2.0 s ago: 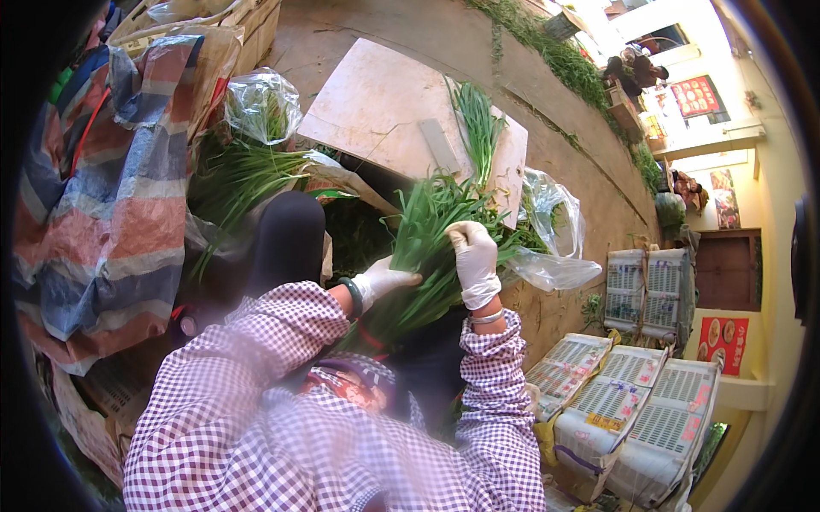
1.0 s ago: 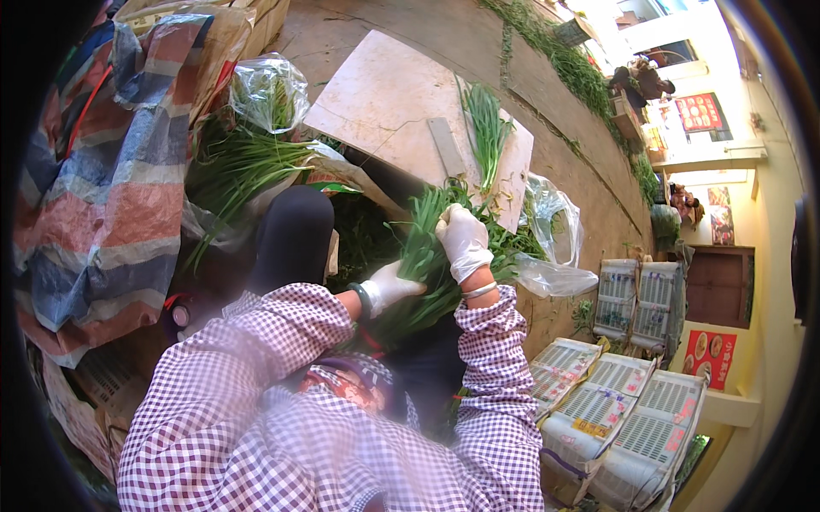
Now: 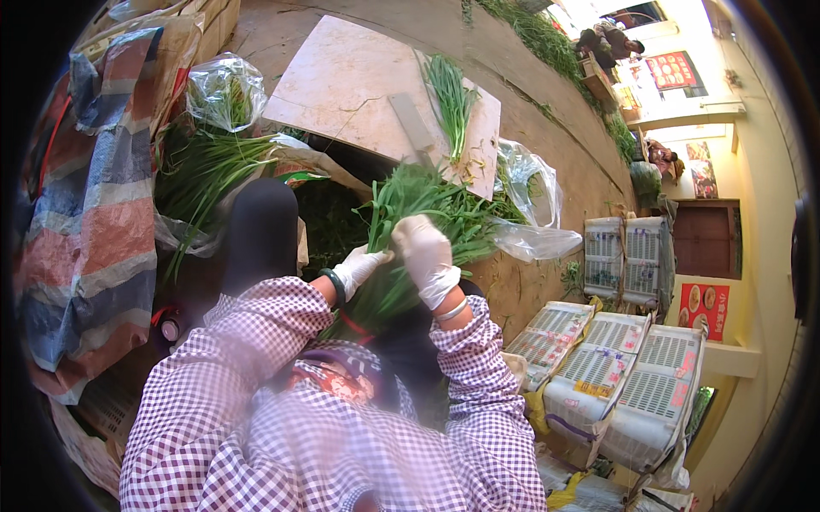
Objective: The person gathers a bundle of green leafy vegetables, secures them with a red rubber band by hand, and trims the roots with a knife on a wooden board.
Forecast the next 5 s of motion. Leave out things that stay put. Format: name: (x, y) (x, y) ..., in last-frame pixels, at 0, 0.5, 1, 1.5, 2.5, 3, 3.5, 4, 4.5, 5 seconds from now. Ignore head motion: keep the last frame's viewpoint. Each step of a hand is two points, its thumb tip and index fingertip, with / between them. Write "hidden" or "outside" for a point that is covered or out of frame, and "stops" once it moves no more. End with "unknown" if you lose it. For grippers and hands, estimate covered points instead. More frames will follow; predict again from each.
left hand: (392, 254)/(392, 248) (378, 233)/(384, 249) (390, 257)/(392, 253) (381, 250)/(386, 253) (382, 245)/(387, 236) (366, 231)/(371, 235) (393, 259)/(398, 236) (376, 236)/(370, 237) (375, 240)/(373, 237) (378, 244)/(376, 242)
right hand: (401, 229)/(406, 231) (452, 256)/(453, 255) (404, 270)/(405, 255) (473, 261)/(476, 250) (417, 256)/(426, 243) (420, 253)/(419, 247) (409, 252)/(415, 248) (417, 248)/(413, 251) (445, 244)/(473, 229) (409, 234)/(416, 230)

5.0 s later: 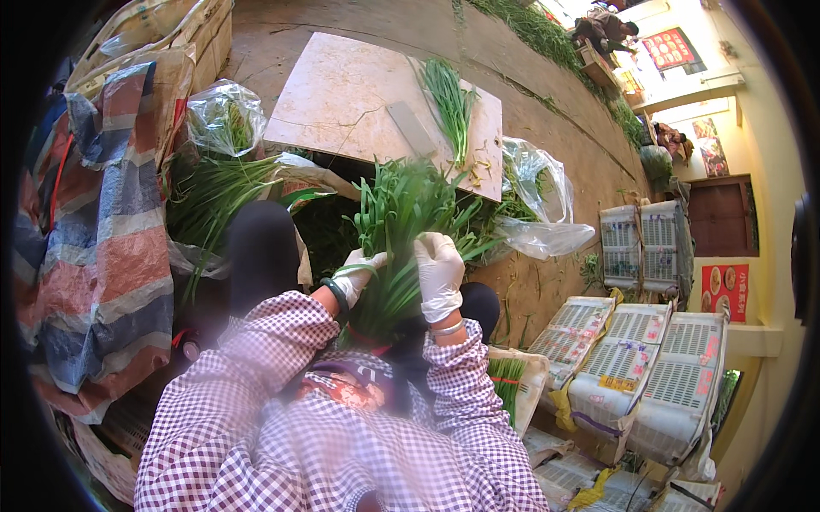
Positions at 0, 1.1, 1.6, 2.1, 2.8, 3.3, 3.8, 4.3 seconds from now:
left hand: (389, 254)/(389, 252) (382, 243)/(382, 240) (376, 233)/(380, 224) (368, 231)/(378, 231) (378, 239)/(390, 237) (378, 237)/(392, 235) (378, 241)/(392, 241) (374, 239)/(387, 239)
right hand: (419, 242)/(425, 237) (417, 250)/(433, 233) (426, 251)/(437, 235) (451, 245)/(483, 221) (445, 235)/(447, 211) (444, 240)/(444, 216) (448, 229)/(449, 220) (505, 216)/(511, 209)

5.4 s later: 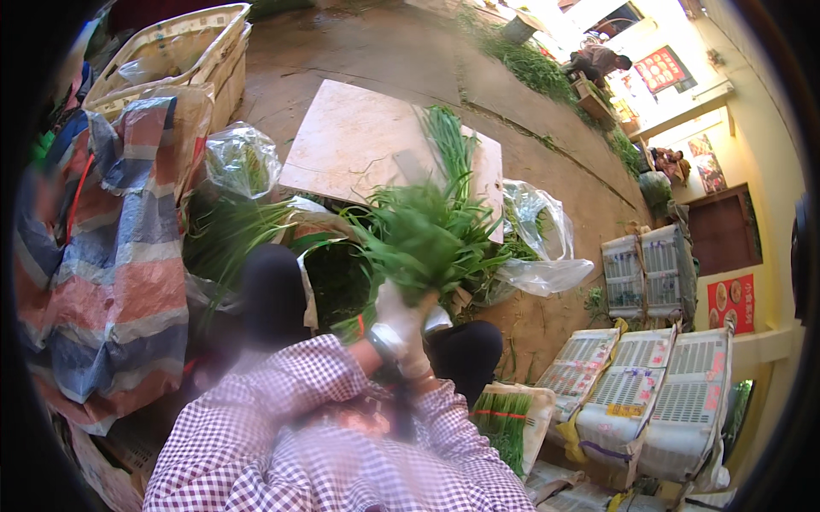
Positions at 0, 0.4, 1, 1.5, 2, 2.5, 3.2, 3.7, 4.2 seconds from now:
bundle of green chives with red band: (416, 262) (440, 273) (440, 278) (419, 288) (418, 296) (429, 291) (455, 284) (380, 282) (379, 297)
left hand: (433, 293)/(420, 270) (453, 368)/(478, 334) (427, 303)/(429, 274) (402, 296)/(408, 282) (429, 311)/(431, 290) (498, 425)/(528, 409) (403, 289)/(411, 265) (340, 293)/(340, 262) (335, 300)/(334, 268)
right hand: (388, 324)/(390, 302) (434, 310)/(419, 290) (412, 315)/(422, 290) (433, 317)/(432, 298) (403, 327)/(408, 309) (420, 312)/(432, 297) (423, 310)/(430, 291) (446, 307)/(456, 296) (424, 296)/(428, 293)

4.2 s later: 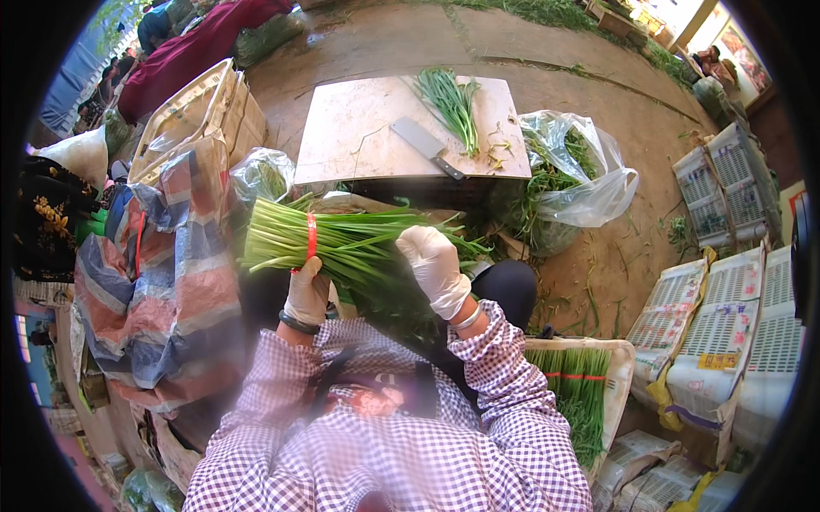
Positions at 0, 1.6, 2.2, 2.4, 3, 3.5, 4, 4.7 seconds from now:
bundle of green chives with red band: (359, 250) (316, 263) (317, 261) (316, 262) (310, 265) (292, 254) (418, 254) (412, 227)
left hand: (314, 259)/(321, 235) (232, 260)/(252, 239) (239, 259)/(258, 239) (242, 259)/(259, 239) (232, 258)/(251, 239) (213, 260)/(229, 238) (357, 285)/(359, 247) (389, 221)/(395, 216)
right hand: (404, 240)/(409, 237) (375, 278)/(373, 266) (366, 283)/(361, 265) (364, 285)/(360, 267) (410, 260)/(411, 248) (356, 340)/(353, 336) (445, 245)/(417, 234) (427, 244)/(424, 231)

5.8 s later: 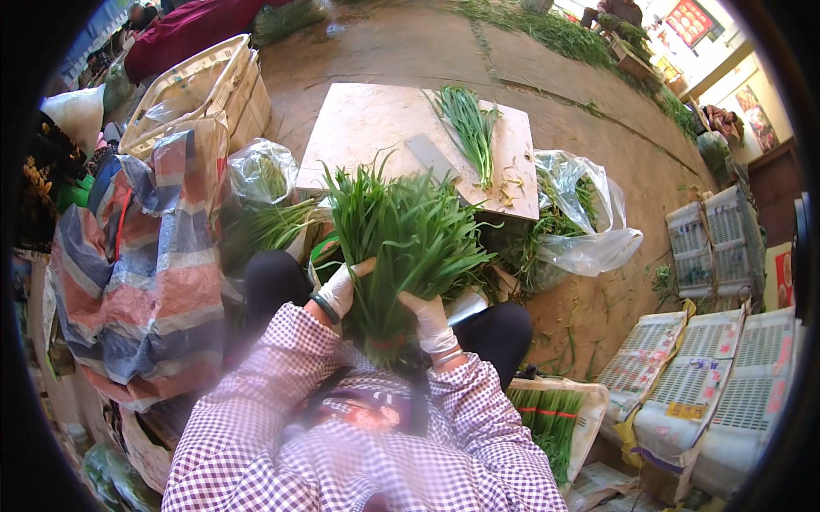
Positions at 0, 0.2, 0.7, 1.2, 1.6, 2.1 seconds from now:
bundle of green chives with red band: (395, 266) (398, 271) (407, 282) (407, 284) (406, 280) (421, 277)
left hand: (373, 261)/(383, 254) (376, 259)/(387, 257) (387, 259)/(401, 263) (391, 261)/(404, 266) (388, 258)/(406, 262) (396, 265)/(407, 266)
right hand: (401, 294)/(404, 275) (407, 289)/(410, 277) (475, 286)/(502, 270) (431, 279)/(437, 271) (444, 279)/(444, 280) (462, 295)/(466, 292)

